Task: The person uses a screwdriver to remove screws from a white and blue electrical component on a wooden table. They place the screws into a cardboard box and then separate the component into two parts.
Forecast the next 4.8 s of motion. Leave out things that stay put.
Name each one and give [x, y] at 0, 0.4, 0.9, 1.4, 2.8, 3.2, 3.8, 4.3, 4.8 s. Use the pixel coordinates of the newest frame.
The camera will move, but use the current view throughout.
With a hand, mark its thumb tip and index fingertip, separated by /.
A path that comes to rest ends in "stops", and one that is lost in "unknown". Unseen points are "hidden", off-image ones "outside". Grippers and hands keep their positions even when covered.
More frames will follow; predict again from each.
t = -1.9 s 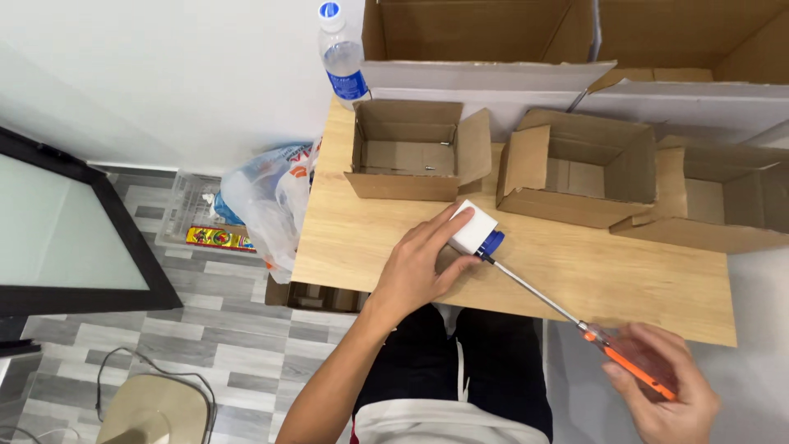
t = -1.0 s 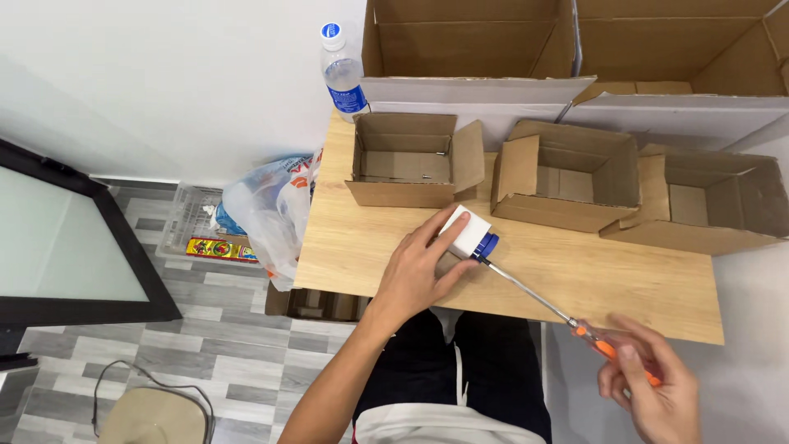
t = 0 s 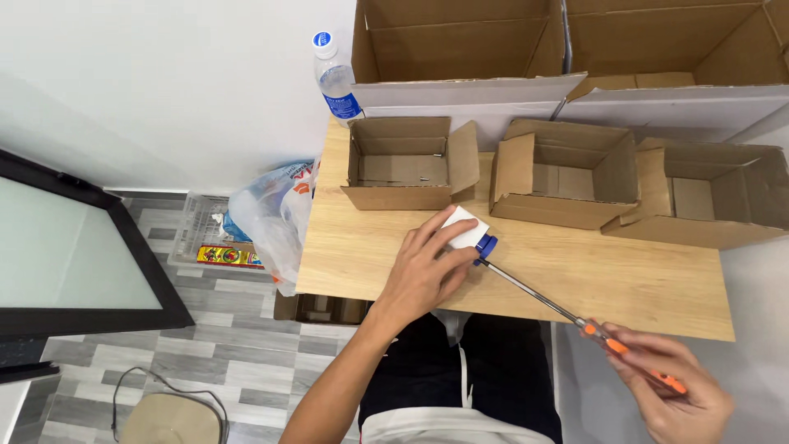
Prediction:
orange-handled screwdriver: [590, 329] [587, 332] [585, 330] [588, 337] [615, 270] [617, 268] [652, 264] [645, 263] [607, 346]
white socket housing: [464, 229] [462, 230] [460, 229] [463, 230] [456, 243] [456, 243] [458, 242] [448, 258] [453, 254]
blue socket with flip lid: [486, 247] [484, 248] [483, 248] [485, 247] [478, 257] stops
left hand: [469, 258]/[473, 257] [470, 258]/[474, 257] [468, 259]/[472, 256] [467, 259]/[476, 257] [432, 235]/[434, 225] [396, 171]/[401, 162] [460, 266]/[466, 238] [448, 250]/[449, 235] [490, 294]/[452, 223]
right hand: [613, 362]/[618, 356] [609, 364]/[621, 341] [625, 366]/[637, 324] [606, 374]/[620, 356] [662, 296]/[660, 279] [665, 293]/[663, 275] [713, 287]/[688, 270] [706, 286]/[680, 273] [627, 387]/[610, 350]

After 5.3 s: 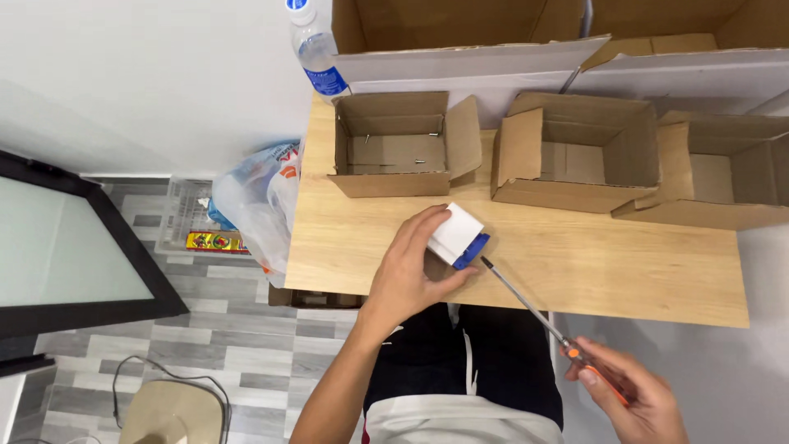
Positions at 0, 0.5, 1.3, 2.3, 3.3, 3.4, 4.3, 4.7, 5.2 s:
orange-handled screwdriver: [568, 347] [557, 346] [554, 344] [556, 336] [566, 333] [569, 336] [573, 328] stops
right hand: [584, 379]/[579, 342] [575, 375]/[566, 341] [570, 373]/[564, 338] [563, 365]/[572, 338] [573, 356]/[590, 346] [588, 363]/[602, 344] [606, 366]/[610, 322] [593, 364]/[602, 333] [617, 353]/[579, 331]

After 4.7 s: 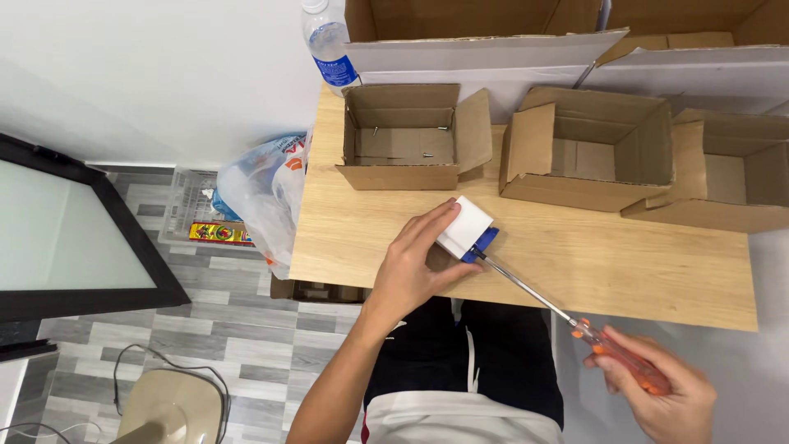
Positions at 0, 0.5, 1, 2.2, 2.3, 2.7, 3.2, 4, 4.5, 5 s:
left hand: [481, 273]/[459, 210] [479, 271]/[457, 207] [479, 271]/[456, 207] [480, 273]/[457, 209] [479, 274]/[457, 209] [479, 273]/[456, 209] [480, 270]/[455, 206] [480, 271]/[454, 208] [464, 251]/[457, 206] [464, 251]/[457, 206]
right hand: [599, 363]/[609, 332] [623, 352]/[585, 330] [591, 358]/[595, 336] [616, 349]/[601, 329] [610, 351]/[603, 328] [601, 355]/[609, 337] [602, 346]/[588, 323] [620, 344]/[606, 333] [598, 355]/[614, 335] [606, 353]/[618, 334]

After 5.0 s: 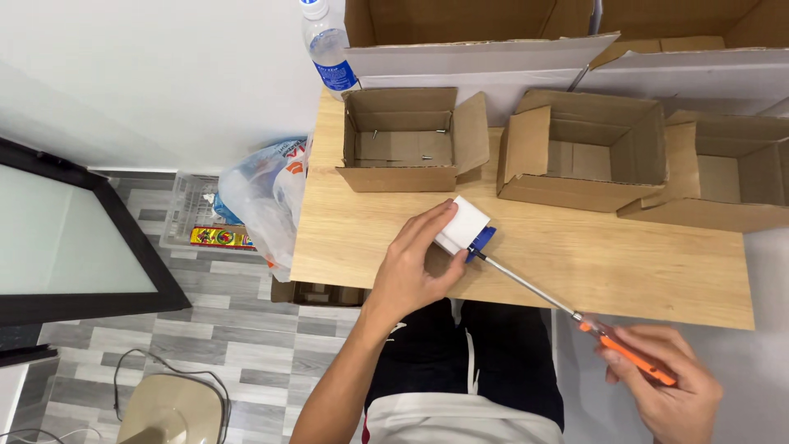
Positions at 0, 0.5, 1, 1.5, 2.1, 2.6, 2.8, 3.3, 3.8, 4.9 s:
orange-handled screwdriver: [582, 321] [578, 323] [580, 322] [576, 320] [578, 321] [580, 322] [581, 321] [583, 321] [596, 328] [608, 245]
white socket housing: [461, 226] [461, 227] [461, 227] [460, 227] [460, 227] [460, 227] [461, 227] [462, 228] [463, 232] [464, 243]
blue socket with flip lid: [481, 242] [481, 243] [481, 243] [480, 244] [480, 244] [481, 243] [481, 243] [482, 244] [479, 249] [486, 262]
left hand: [463, 252]/[456, 206] [463, 252]/[457, 207] [464, 252]/[456, 207] [463, 253]/[455, 208] [463, 253]/[455, 208] [463, 253]/[455, 208] [464, 253]/[456, 209] [464, 254]/[455, 207] [471, 268]/[460, 225] [406, 176]/[407, 147]
right hand: [605, 353]/[616, 333] [628, 349]/[617, 315] [601, 356]/[613, 339] [622, 338]/[604, 334] [652, 346]/[608, 320] [602, 359]/[611, 332] [628, 341]/[605, 328] [602, 357]/[607, 354] [621, 373]/[629, 370] [639, 270]/[644, 257]

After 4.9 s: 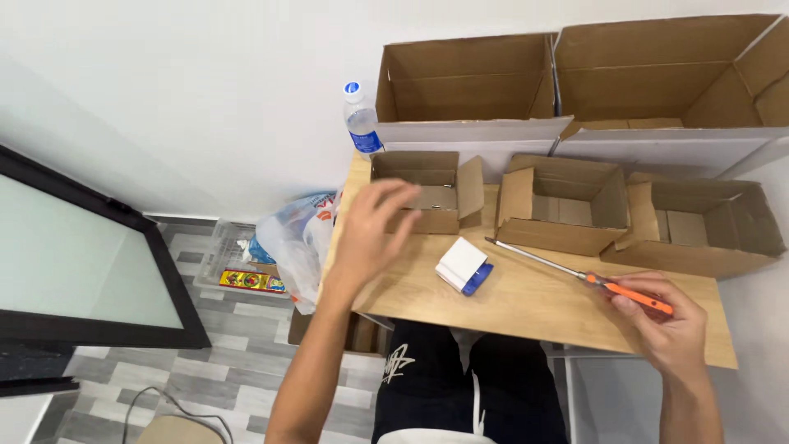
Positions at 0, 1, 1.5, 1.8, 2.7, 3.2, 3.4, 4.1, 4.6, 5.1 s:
orange-handled screwdriver: [588, 277] [581, 281] [577, 283] [576, 281] [556, 273] stops
white socket housing: [460, 263] [444, 260] [446, 266] [444, 269] [446, 274] [454, 277] [455, 281] [452, 274] [430, 272] [413, 258]
blue socket with flip lid: [477, 279] [471, 262] [473, 263] [467, 268] [460, 265] [467, 267] [467, 270] [473, 271] [510, 282] [515, 281]
left hand: [416, 210]/[416, 189] [459, 275]/[463, 242] [469, 297]/[464, 243] [468, 302]/[465, 242] [464, 294]/[464, 242] [466, 294]/[468, 249] [462, 291]/[470, 245] [465, 299]/[467, 252] [421, 289]/[428, 247] [459, 307]/[469, 294]
right hand: [617, 300]/[620, 288] [620, 296]/[622, 279] [612, 297]/[615, 280] [607, 297]/[612, 279] [575, 288]/[575, 276] [556, 288]/[560, 278] [503, 300]/[503, 265] [463, 286]/[469, 256] [497, 296]/[518, 261] [497, 295]/[517, 266]

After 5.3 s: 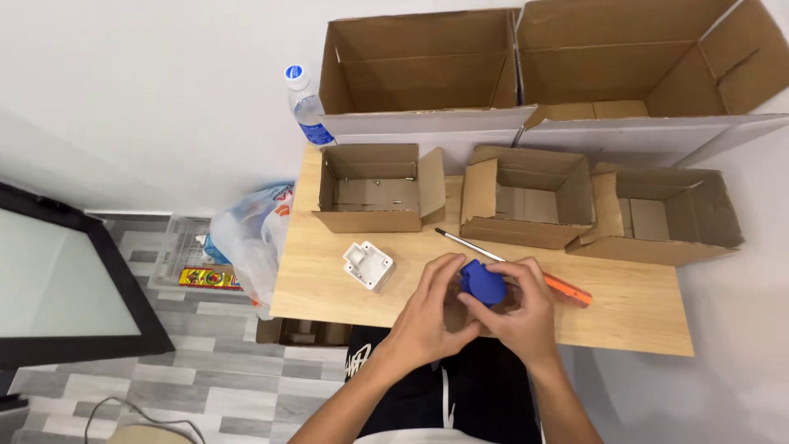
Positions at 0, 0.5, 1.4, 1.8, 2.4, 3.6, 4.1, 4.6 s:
blue socket with flip lid: [482, 284] [465, 268] [459, 285] [465, 293] [469, 301] stops
left hand: [478, 320]/[464, 257] [458, 291]/[450, 244] [462, 315]/[461, 254] [465, 323]/[466, 265] [462, 332]/[470, 278] [469, 337]/[472, 281] [469, 336]/[470, 277] [468, 333]/[470, 274]
right hand: [461, 298]/[487, 269] [456, 297]/[470, 258] [456, 305]/[466, 271] [467, 302]/[472, 271] [494, 277]/[479, 269] [501, 277]/[486, 270] [490, 292]/[483, 278] [479, 300]/[481, 280]

